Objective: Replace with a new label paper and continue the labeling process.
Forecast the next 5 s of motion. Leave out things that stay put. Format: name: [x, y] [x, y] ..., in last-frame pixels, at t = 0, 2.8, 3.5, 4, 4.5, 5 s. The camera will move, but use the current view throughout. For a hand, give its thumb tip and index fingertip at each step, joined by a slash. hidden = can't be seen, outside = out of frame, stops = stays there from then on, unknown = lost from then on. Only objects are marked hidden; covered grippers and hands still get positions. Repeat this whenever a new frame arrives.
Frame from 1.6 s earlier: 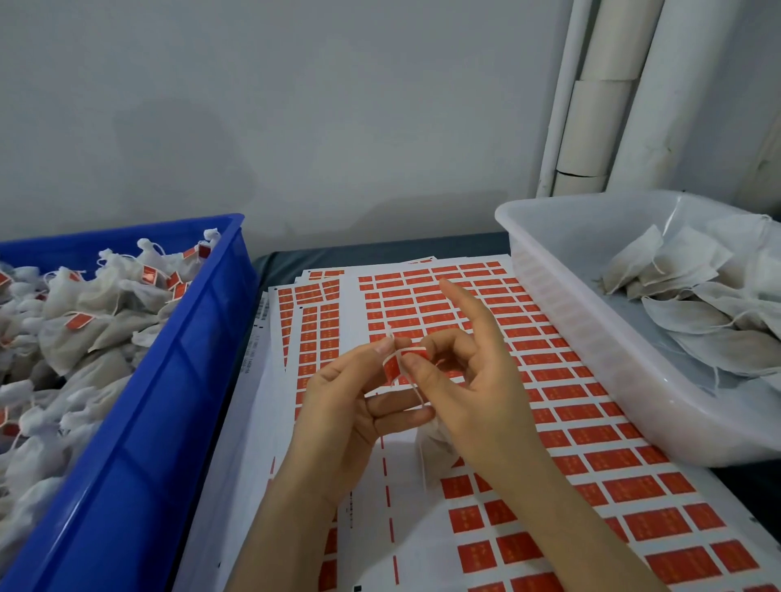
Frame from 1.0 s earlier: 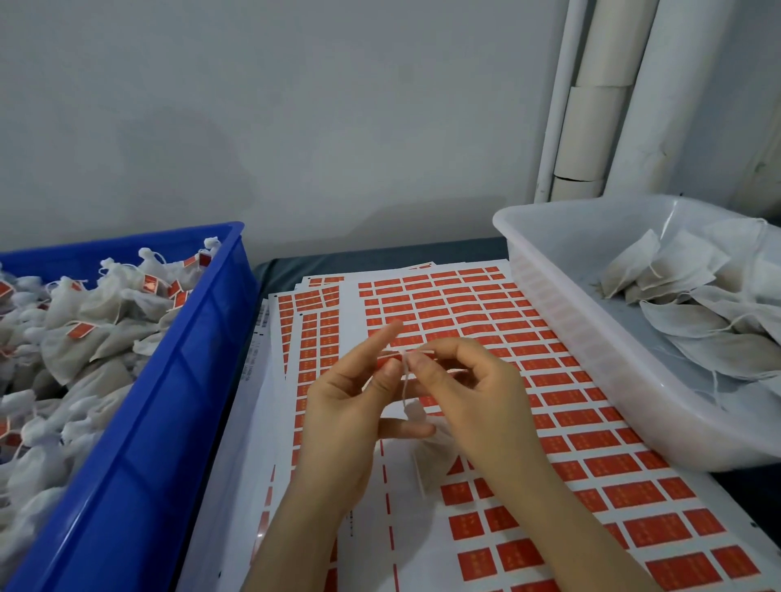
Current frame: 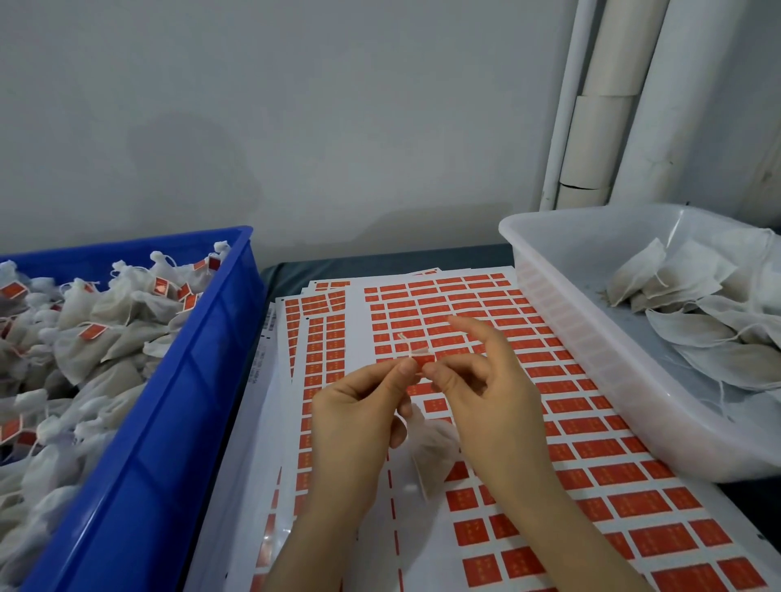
white drawstring tea bag: [689, 330] [689, 330] [671, 328] [644, 317] [638, 293] [463, 424]

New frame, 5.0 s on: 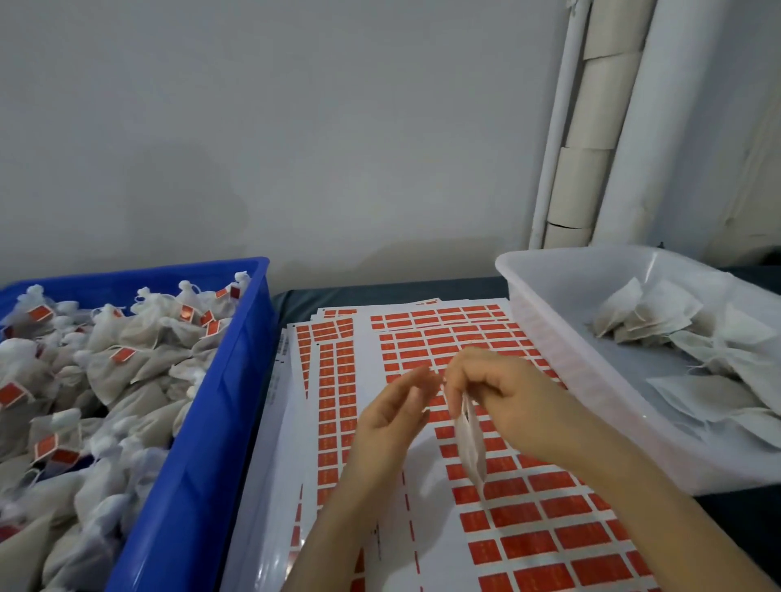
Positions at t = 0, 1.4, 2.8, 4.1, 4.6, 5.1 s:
white drawstring tea bag: [470, 442] [412, 436] [412, 432] [417, 421] [416, 424] [374, 407]
left hand: [430, 384]/[438, 365] [423, 399]/[418, 397] [434, 414]/[437, 444] [420, 408]/[422, 398] [389, 390]/[423, 420] [388, 397]/[389, 399]
right hand: [452, 381]/[445, 408] [478, 362]/[473, 368] [419, 400]/[424, 408] [426, 397]/[416, 407] [414, 411]/[414, 423] [403, 434]/[402, 434]

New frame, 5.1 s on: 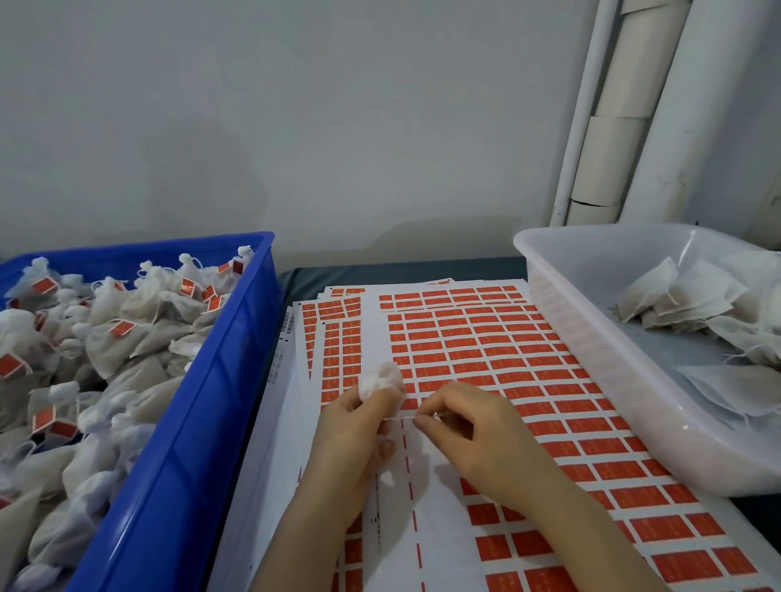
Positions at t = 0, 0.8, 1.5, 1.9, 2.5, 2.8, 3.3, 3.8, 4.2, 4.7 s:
white drawstring tea bag: [381, 388] [408, 406] [417, 423] [431, 448] [415, 470] [404, 480] [414, 471] [424, 477] [421, 474] [414, 513]
left hand: [395, 377]/[396, 380] [388, 388]/[395, 396] [385, 374]/[412, 387] [424, 395]/[435, 401] [394, 378]/[407, 384] [398, 373]/[408, 368] [397, 366]/[422, 367] [427, 393]/[446, 383] [417, 387]/[435, 377] [447, 404]/[461, 409]
right hand: [410, 418]/[408, 418] [418, 428]/[418, 426] [429, 390]/[424, 392] [427, 394]/[420, 387] [427, 385]/[408, 365] [416, 393]/[397, 396] [439, 386]/[425, 404] [468, 380]/[486, 392] [468, 369]/[478, 384] [438, 372]/[427, 375]

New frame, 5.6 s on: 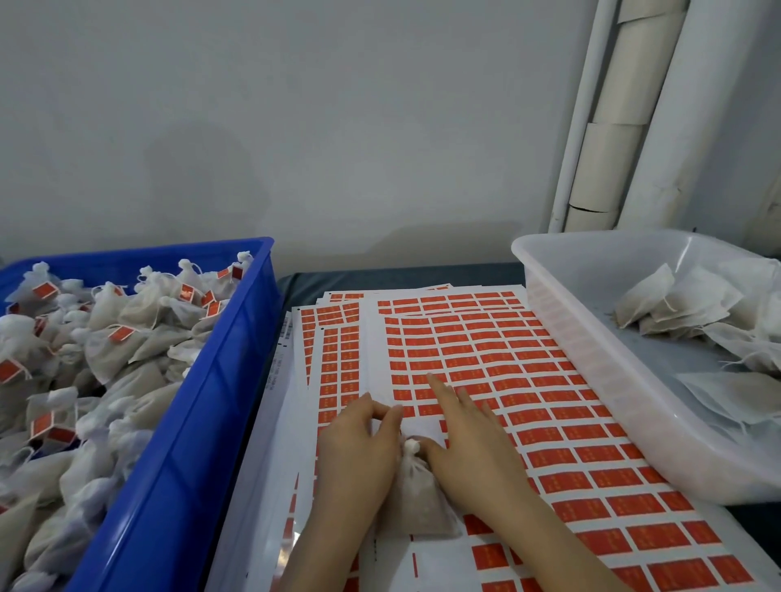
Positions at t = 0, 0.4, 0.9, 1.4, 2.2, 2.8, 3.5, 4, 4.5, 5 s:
white drawstring tea bag: [417, 498] [412, 494] [415, 493] [416, 495] [419, 496] [417, 494] [429, 515] [428, 516] stops
small red label: hidden hidden hidden hidden [426, 382] [487, 359] [463, 373] [430, 393] stops
left hand: [397, 399]/[399, 410] [398, 394]/[406, 403] [401, 384]/[408, 380] [404, 385]/[415, 384] [405, 385]/[409, 383] [381, 378]/[372, 370] [428, 389]/[439, 384] [423, 393]/[442, 379] [424, 388]/[444, 377] [433, 393]/[449, 379]
right hand: [406, 423]/[435, 362] [419, 395]/[429, 357] [415, 397]/[421, 362] [422, 393]/[425, 363] [429, 386]/[428, 372] [499, 355]/[487, 363] [467, 363]/[462, 360] [429, 384]/[437, 360] stops

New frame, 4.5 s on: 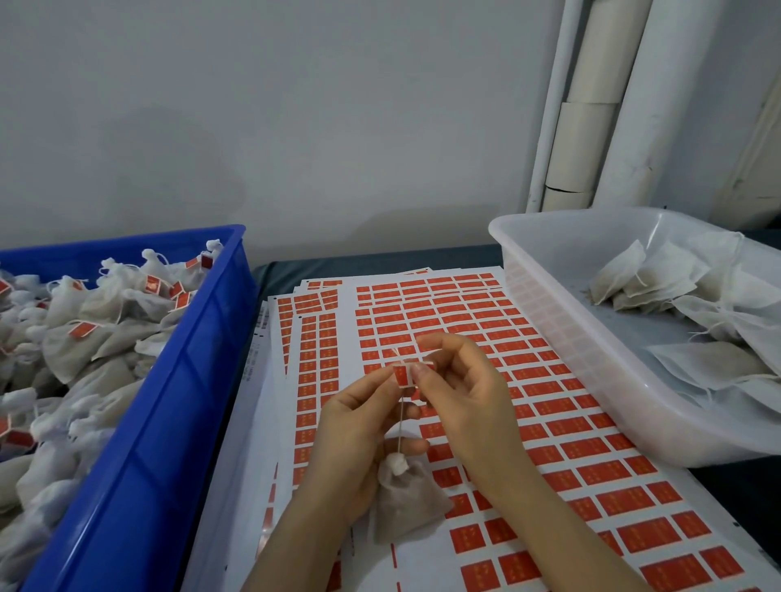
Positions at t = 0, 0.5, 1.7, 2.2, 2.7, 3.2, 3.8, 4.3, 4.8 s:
white drawstring tea bag: [408, 500] [410, 502] [402, 498] [393, 481] [397, 478] [401, 486] stops
left hand: [401, 370]/[421, 358] [410, 374]/[426, 361] [409, 374]/[394, 365] [397, 371]/[393, 358] [397, 376]/[403, 360] [390, 367]/[395, 349] [392, 371]/[396, 360] [393, 370]/[401, 364] [387, 364]/[395, 349]
right hand: [409, 362]/[415, 345] [408, 361]/[417, 342] [415, 354]/[415, 362] [410, 359]/[409, 364] [399, 369]/[397, 363] [401, 367]/[410, 350] [413, 363]/[438, 362] [411, 362]/[443, 365] [416, 359]/[425, 352]

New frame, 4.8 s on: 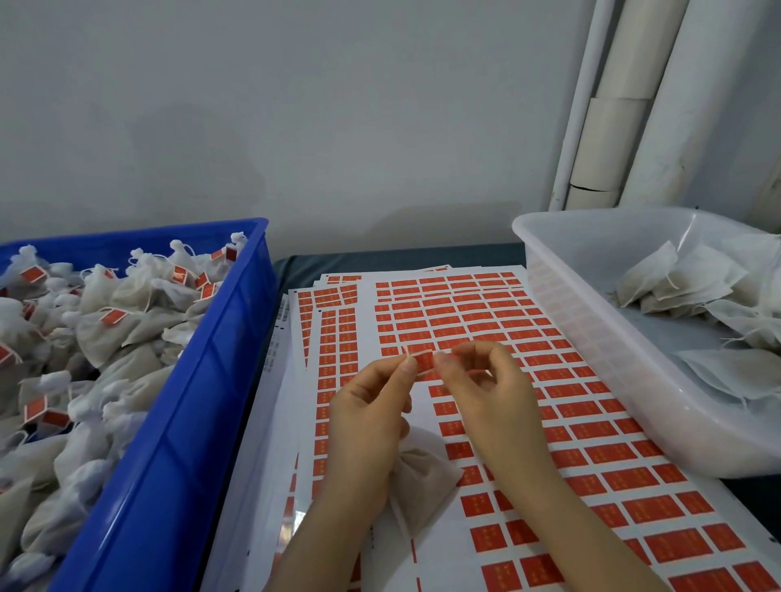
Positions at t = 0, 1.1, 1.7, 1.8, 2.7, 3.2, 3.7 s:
white drawstring tea bag: [422, 486] [421, 485] [415, 456] [414, 434] [365, 447] [111, 357] [175, 354]
small red label: [423, 363] [414, 370] [375, 362] [381, 366] hidden hidden hidden
left hand: [410, 360]/[419, 345] [407, 360]/[407, 365] [359, 351]/[349, 350] [363, 357]/[366, 355] [386, 425]/[361, 424] [130, 345]/[109, 337] [176, 386]/[182, 375]
right hand: [440, 356]/[449, 350] [421, 371]/[417, 355] [402, 402]/[396, 415] [426, 385]/[408, 400] [444, 359]/[435, 364] [432, 383]/[420, 392] [385, 423]/[373, 410]

